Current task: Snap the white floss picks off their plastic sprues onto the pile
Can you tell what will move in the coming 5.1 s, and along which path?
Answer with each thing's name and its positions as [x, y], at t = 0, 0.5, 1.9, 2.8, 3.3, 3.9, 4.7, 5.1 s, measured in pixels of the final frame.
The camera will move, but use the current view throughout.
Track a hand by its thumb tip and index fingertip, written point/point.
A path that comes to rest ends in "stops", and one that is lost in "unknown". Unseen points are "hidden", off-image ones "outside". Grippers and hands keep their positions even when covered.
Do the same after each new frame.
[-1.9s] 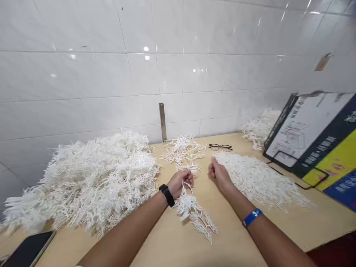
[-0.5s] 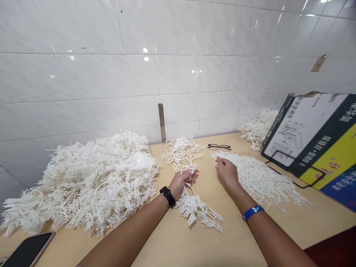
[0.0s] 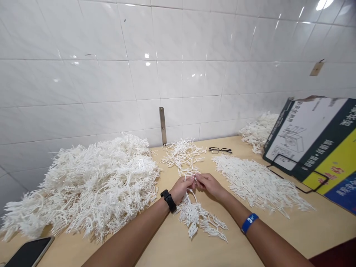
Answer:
white plastic sprue bunch with floss picks: [197, 214] [198, 220] [187, 192] [193, 180] [189, 181] [193, 185] [187, 191] [189, 185]
left hand: [195, 176]/[193, 188] [199, 180]/[194, 193] [173, 162]/[176, 159] [189, 170]/[187, 171] [186, 170]/[186, 172] [190, 172]/[191, 170] [184, 170]/[179, 178] [182, 167]/[184, 174]
right hand: [195, 174]/[199, 188] [217, 162]/[220, 174] [186, 167]/[186, 176] [192, 168]/[194, 171] [191, 169]/[192, 174] [189, 170]/[193, 178] [192, 169]/[197, 177] [219, 155]/[224, 163]

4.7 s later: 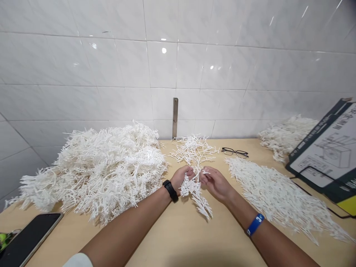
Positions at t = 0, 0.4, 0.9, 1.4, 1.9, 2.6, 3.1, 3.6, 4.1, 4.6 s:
white plastic sprue bunch with floss picks: [195, 191] [198, 186] [199, 182] [200, 186] [202, 185] [198, 190] [198, 187] [197, 189] [196, 190] [194, 188]
left hand: [195, 168]/[187, 176] [192, 165]/[193, 173] [199, 172]/[197, 169] [201, 171]/[199, 173] [202, 173]/[200, 171] [201, 172]/[199, 176] [196, 165]/[193, 174] [197, 167]/[195, 175] [200, 169]/[196, 177] [199, 170]/[195, 174]
right hand: [204, 169]/[208, 178] [236, 157]/[240, 167] [204, 170]/[210, 179] [197, 174]/[207, 181] [201, 173]/[208, 181] [197, 178]/[202, 186] [214, 162]/[217, 173] [197, 172]/[207, 182] [198, 183]/[204, 187] [195, 179]/[203, 185]

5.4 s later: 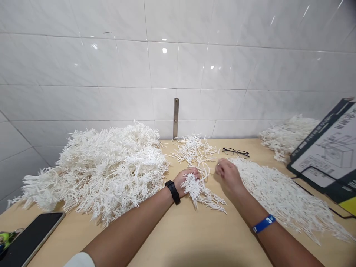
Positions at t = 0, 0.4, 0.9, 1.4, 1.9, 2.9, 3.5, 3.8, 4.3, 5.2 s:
white plastic sprue bunch with floss picks: [199, 191] [200, 190] [199, 192] [205, 195] [206, 203] [212, 205] [212, 204] [210, 202] [209, 207] [201, 201]
left hand: [198, 170]/[193, 175] [201, 170]/[197, 175] [197, 167]/[196, 174] [208, 176]/[202, 183] [210, 182]/[200, 188] [211, 190]/[212, 189] [213, 191]/[211, 195] [214, 187]/[211, 189] [214, 189]/[211, 192] [205, 181]/[201, 183]
right hand: [220, 161]/[224, 171] [227, 158]/[225, 170] [196, 180]/[206, 188] [205, 168]/[211, 180] [239, 155]/[235, 162] [211, 188]/[217, 199] [231, 178]/[235, 191] [236, 174]/[243, 189] [211, 190]/[217, 199] [226, 180]/[231, 191]

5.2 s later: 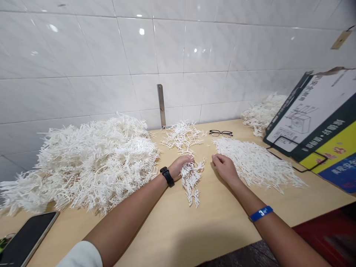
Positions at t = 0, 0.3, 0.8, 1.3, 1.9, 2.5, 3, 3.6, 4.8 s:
white plastic sprue bunch with floss picks: [191, 179] [190, 174] [191, 173] [192, 172] [198, 176] [199, 181] [199, 177] [200, 180] [201, 182]
left hand: [193, 161]/[190, 163] [188, 155]/[183, 159] [190, 155]/[186, 158] [191, 155]/[187, 159] [198, 159]/[196, 162] [200, 163]/[196, 168] [198, 158]/[195, 163] [198, 161]/[196, 165] [201, 162]/[196, 165]
right hand: [213, 157]/[217, 166] [219, 155]/[216, 154] [216, 155]/[214, 152] [202, 145]/[200, 138] [196, 162]/[199, 168] [198, 165]/[206, 174] [223, 145]/[211, 151] [198, 163]/[203, 172] [194, 169]/[199, 172]

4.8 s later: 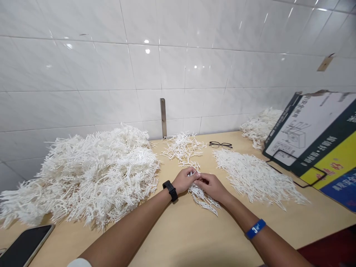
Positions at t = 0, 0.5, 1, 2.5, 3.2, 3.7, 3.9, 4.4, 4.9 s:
white plastic sprue bunch with floss picks: [201, 196] [200, 200] [197, 200] [193, 191] [198, 195] stops
left hand: [201, 174]/[196, 178] [201, 175]/[197, 181] [201, 175]/[193, 182] [194, 166]/[194, 175] [197, 169]/[198, 175] [202, 178]/[199, 177] [203, 178]/[200, 178] [203, 180]/[197, 182] [201, 177]/[196, 180]
right hand: [194, 182]/[199, 185] [198, 183]/[206, 188] [196, 185]/[206, 190] [210, 168]/[208, 175] [200, 179]/[201, 185] [201, 175]/[205, 182] [198, 176]/[202, 183] [205, 168]/[208, 180] [222, 159]/[218, 170]

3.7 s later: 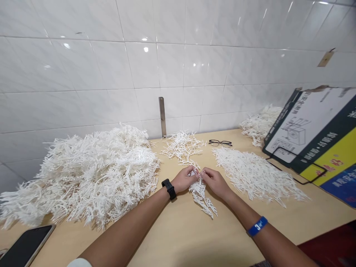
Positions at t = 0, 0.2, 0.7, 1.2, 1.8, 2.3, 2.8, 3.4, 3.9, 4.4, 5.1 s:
right hand: [200, 173]/[205, 181] [198, 174]/[202, 181] [205, 166]/[208, 178] [222, 157]/[218, 168] [200, 171]/[207, 182] [222, 159]/[220, 167] [203, 170]/[204, 177] [206, 170]/[212, 177] [203, 170]/[205, 177] [204, 175]/[203, 177] [201, 170]/[207, 181]

